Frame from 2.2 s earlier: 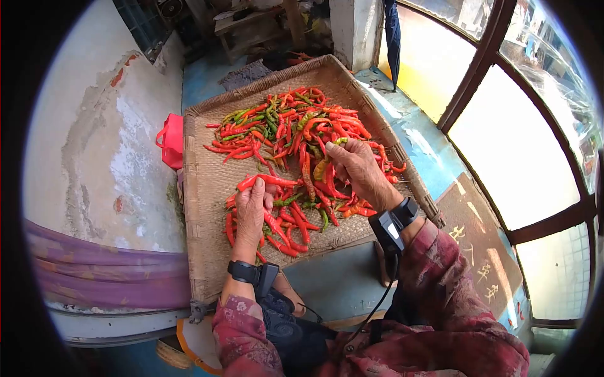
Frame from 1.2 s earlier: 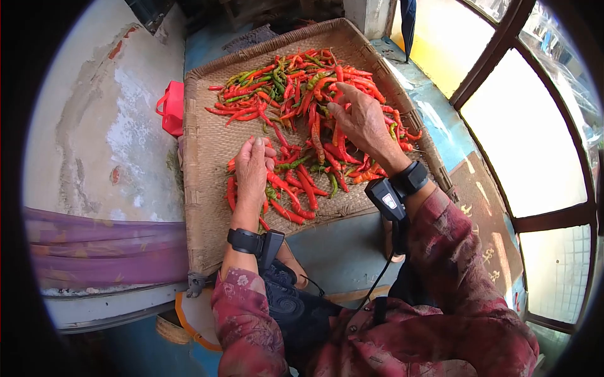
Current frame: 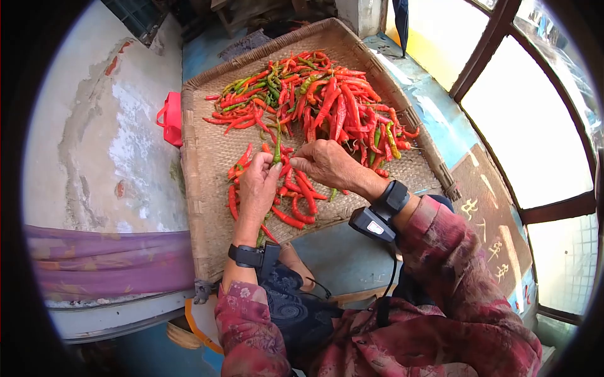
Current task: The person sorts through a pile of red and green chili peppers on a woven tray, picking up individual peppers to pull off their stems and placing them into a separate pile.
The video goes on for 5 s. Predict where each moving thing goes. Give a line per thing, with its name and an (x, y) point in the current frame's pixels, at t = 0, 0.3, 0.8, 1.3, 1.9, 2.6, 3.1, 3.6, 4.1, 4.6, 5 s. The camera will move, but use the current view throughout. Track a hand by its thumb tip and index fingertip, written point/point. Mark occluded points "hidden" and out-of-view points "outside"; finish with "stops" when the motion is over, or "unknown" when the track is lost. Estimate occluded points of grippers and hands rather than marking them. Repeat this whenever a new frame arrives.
green chili pepper: (277, 149) (298, 144) (317, 118) stops
wrinkled green chili pepper: hidden hidden hidden hidden (286, 168) (337, 111) (331, 116) stops
orange-red chili pepper: hidden hidden hidden hidden hidden hidden (252, 165) (267, 174) (320, 92) (329, 93) (329, 93)
long red chili pepper: hidden hidden hidden hidden hidden hidden hidden hidden (254, 171) (280, 168) (339, 126)
left hand: (281, 164)/(275, 160) (290, 176)/(286, 169) (303, 201)/(308, 193) (277, 165)/(273, 160) (276, 159)/(274, 139) (304, 169)/(286, 147) (260, 166)/(254, 159) (272, 167)/(271, 161) (251, 164)/(251, 158) (265, 154)/(263, 147) (242, 155)/(239, 151)
right hand: (293, 163)/(304, 161) (294, 148)/(309, 151) (313, 125)/(315, 117) (306, 174)/(314, 168) (287, 175)/(296, 158) (336, 115)/(337, 97) (310, 158)/(309, 152) (276, 153)/(277, 160) (343, 83)/(339, 88) (287, 182)/(287, 170) (339, 141)/(349, 133)

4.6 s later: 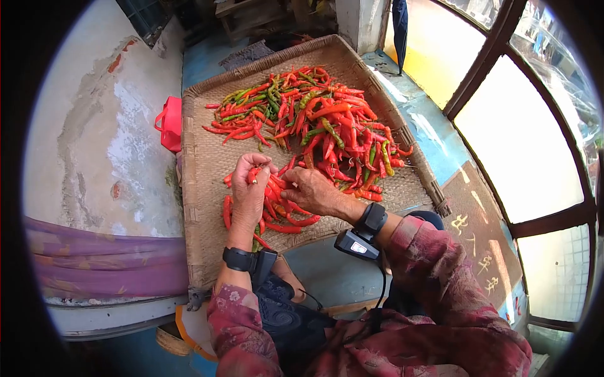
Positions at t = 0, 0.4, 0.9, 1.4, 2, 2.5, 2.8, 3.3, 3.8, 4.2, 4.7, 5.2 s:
long red chili pepper: (278, 181) (335, 144) (357, 165) stops
red chili pepper: (253, 175) (248, 184) (277, 178) (327, 105) (335, 105) hidden hidden hidden hidden hidden hidden hidden
small orange-red chili pepper: hidden hidden hidden (263, 181) (292, 159) (304, 150) hidden hidden hidden hidden hidden hidden
long red chili pepper: hidden hidden hidden hidden hidden hidden (271, 154) (276, 160) (295, 175) hidden hidden hidden
red chili pepper: hidden hidden hidden hidden hidden hidden (264, 157) (261, 159) (283, 186) (241, 177) (235, 176) (254, 170)
left hand: (266, 167)/(264, 160) (242, 166)/(240, 162) (276, 165)/(273, 157) (253, 165)/(250, 161) (244, 157)/(244, 155) (288, 188)/(278, 179) (276, 169)/(272, 169) (272, 172)/(270, 172) (293, 185)/(291, 175) (256, 170)/(256, 165) (246, 158)/(252, 162) (263, 151)/(270, 159)
right hand: (285, 195)/(286, 183) (337, 158)/(346, 150) (298, 199)/(300, 187) (334, 109)/(338, 99) (296, 176)/(302, 173) (307, 135)/(308, 142) (294, 167)/(295, 163) (293, 179)/(292, 178) (290, 161)/(292, 168) (312, 127)/(317, 114) (301, 140)/(303, 140) (286, 197)/(286, 189)

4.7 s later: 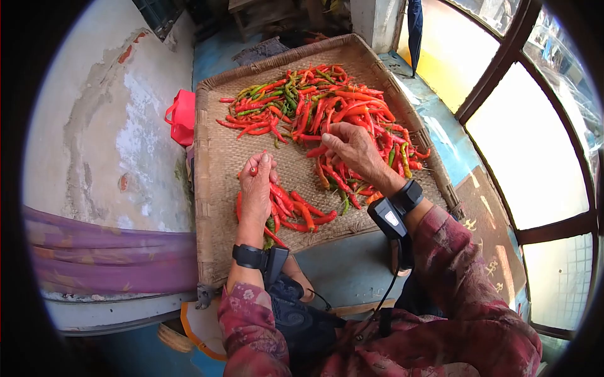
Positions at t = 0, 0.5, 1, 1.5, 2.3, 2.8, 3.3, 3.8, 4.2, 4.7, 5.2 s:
red chili pepper: (254, 172) (274, 166) (279, 179) (296, 165) (330, 113) hidden hidden hidden hidden hidden hidden
red chili pepper: hidden hidden hidden hidden hidden hidden (279, 163) (311, 153) hidden hidden hidden
red chili pepper: hidden hidden hidden hidden hidden hidden hidden (300, 182) (300, 166) (325, 149) (326, 122)
left hand: (266, 154)/(272, 158) (285, 147)/(291, 156) (274, 155)/(281, 158) (299, 169)/(295, 154) (316, 236)/(324, 203) (306, 230)/(319, 212) (284, 185)/(279, 175) (295, 188)/(292, 171) (295, 179)/(293, 165) (279, 168)/(275, 164) (246, 163)/(236, 153)
right hand: (325, 138)/(325, 138) (306, 195)/(306, 187) (327, 145)/(327, 141) (307, 178)/(311, 173) (336, 123)/(334, 129) (322, 157)/(321, 154) (306, 178)/(304, 168) (313, 142)/(316, 155) (298, 169)/(301, 168) (327, 145)/(322, 144) (326, 135)/(325, 147)

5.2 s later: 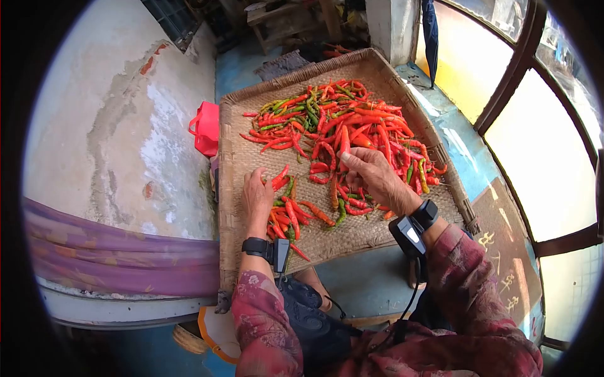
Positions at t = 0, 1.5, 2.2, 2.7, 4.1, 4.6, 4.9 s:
red chili pepper: (280, 176) (311, 196) (312, 192) (299, 187) hidden hidden hidden
orange chili pepper: hidden hidden hidden hidden (322, 217) (296, 187) (287, 178)
left hand: (269, 178)/(260, 167) (323, 207)/(322, 205) (328, 201)/(327, 202) (307, 193)/(308, 187) (311, 219)/(313, 203) (293, 192)/(292, 184) (303, 183)/(305, 178)
right hand: (345, 154)/(344, 166) (323, 202)/(326, 198) (322, 195)/(330, 191) (344, 158)/(349, 135) (368, 146)/(374, 132) (349, 176)/(346, 167) (330, 199)/(328, 183)

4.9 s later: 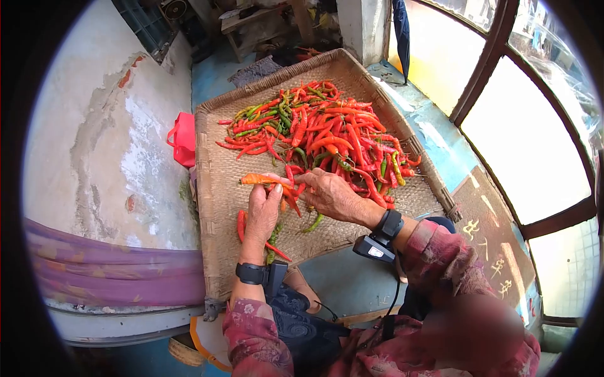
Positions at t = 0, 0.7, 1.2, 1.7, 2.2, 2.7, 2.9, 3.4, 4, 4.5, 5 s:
orange chili pepper: (260, 179) (285, 176) (335, 140) (335, 140) (335, 140) (335, 140) (335, 140) (335, 140) hidden hidden hidden
slender red chili pepper: (291, 201) (293, 201) (279, 191) (292, 185) (296, 192) (352, 130) hidden hidden hidden hidden hidden
orange-red chili pepper: hidden hidden hidden hidden hidden (307, 186) (312, 194) (302, 201) (279, 187) hidden hidden
small yellow-orange chili pepper: hidden hidden hidden hidden hidden hidden (278, 190) hidden hidden (277, 187) (308, 165)
left hand: (276, 184)/(279, 179) (288, 191)/(287, 178) (272, 179)/(269, 166) (280, 182)/(269, 166) (286, 174)/(289, 169) (311, 197)/(292, 178) (314, 203)/(304, 189) (309, 197)/(307, 186) (280, 185)/(282, 177) (290, 204)/(284, 197) (306, 189)/(297, 188)
right hand: (305, 198)/(301, 183) (309, 187)/(310, 183) (303, 204)/(303, 181) (310, 195)/(313, 185) (311, 193)/(317, 181) (349, 138)/(356, 128) (366, 125)/(372, 108) (305, 191)/(313, 192) (320, 154)/(324, 150) (333, 139)/(343, 138) (314, 179)/(315, 167)

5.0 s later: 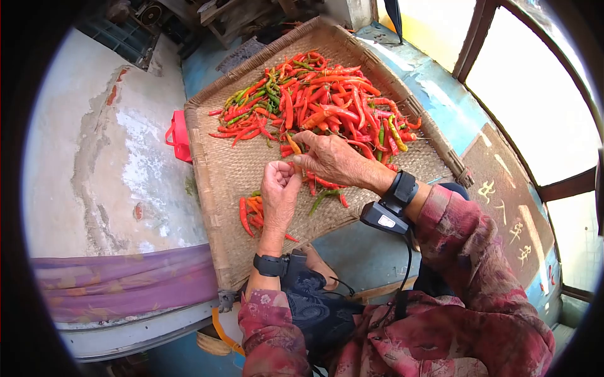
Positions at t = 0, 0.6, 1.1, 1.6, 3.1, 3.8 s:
handful of orange-red chili peppers: (253, 211) (257, 208) (264, 181) (275, 186) (270, 176) (271, 182)
left hand: (297, 169)/(288, 169) (275, 216)/(248, 205) (265, 190)/(256, 178) (279, 192)/(278, 174) (259, 178)/(252, 171) (266, 181)/(260, 173)
right hand: (301, 159)/(301, 145) (321, 106)/(323, 87) (303, 167)/(299, 163) (301, 177)/(294, 169) (355, 99)/(351, 83) (310, 189)/(304, 177)

